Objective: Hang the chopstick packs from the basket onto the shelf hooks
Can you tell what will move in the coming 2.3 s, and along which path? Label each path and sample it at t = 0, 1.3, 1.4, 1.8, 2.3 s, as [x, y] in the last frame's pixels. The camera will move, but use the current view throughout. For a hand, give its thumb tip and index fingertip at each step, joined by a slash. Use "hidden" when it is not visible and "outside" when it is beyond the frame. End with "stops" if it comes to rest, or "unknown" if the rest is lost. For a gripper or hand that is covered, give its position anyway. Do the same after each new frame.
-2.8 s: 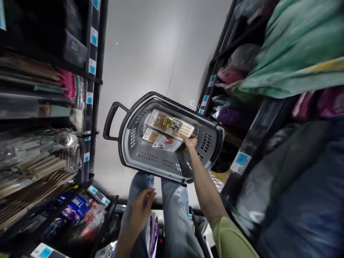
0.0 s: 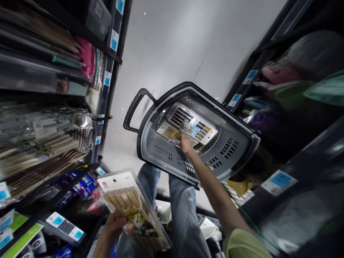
light bamboo chopstick pack with panda label: [134, 214] [125, 217] [123, 216] [122, 218] [126, 218]
left hand: [127, 218]/[130, 211] [119, 227]/[127, 213] [119, 229]/[128, 213] [117, 229]/[124, 222] [117, 227]/[120, 223]
right hand: [179, 145]/[177, 136] [168, 135]/[166, 120] [169, 135]/[167, 121] [170, 140]/[169, 130] [174, 143]/[173, 135]

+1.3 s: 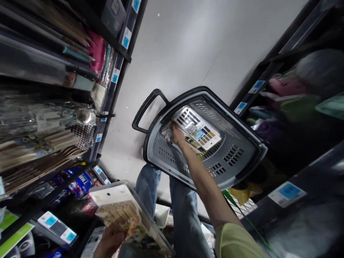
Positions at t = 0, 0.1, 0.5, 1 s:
left hand: [124, 233]/[131, 218] [124, 235]/[133, 218] [123, 235]/[128, 227] [122, 233]/[124, 228]
right hand: [173, 138]/[172, 123] [174, 137]/[173, 124] [175, 142]/[175, 133] [179, 146]/[178, 138]

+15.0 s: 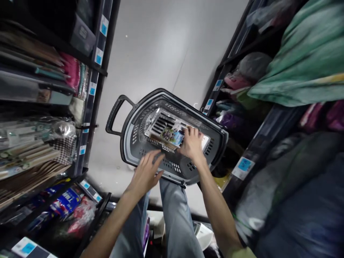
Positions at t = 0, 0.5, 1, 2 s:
dark chopstick pack with blue label: [173, 135] [151, 180] [129, 203] outside
black chopstick pack with multicolored ends: hidden [180, 120] [172, 124] [173, 153]
left hand: [161, 170]/[165, 156] [140, 190]/[141, 181] [119, 208]/[121, 196] outside
right hand: [180, 147]/[183, 131] [188, 153]/[187, 144] [181, 131]/[186, 131] [193, 174]/[199, 163]

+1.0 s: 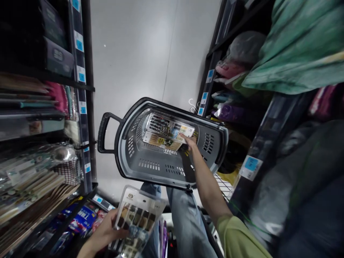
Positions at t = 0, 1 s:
dark chopstick pack with blue label: [135, 224] outside
black chopstick pack with multicolored ends: [169, 128] [169, 169]
left hand: [126, 230]/[127, 216] outside
right hand: [180, 133]/[185, 132] [195, 187]/[201, 172]

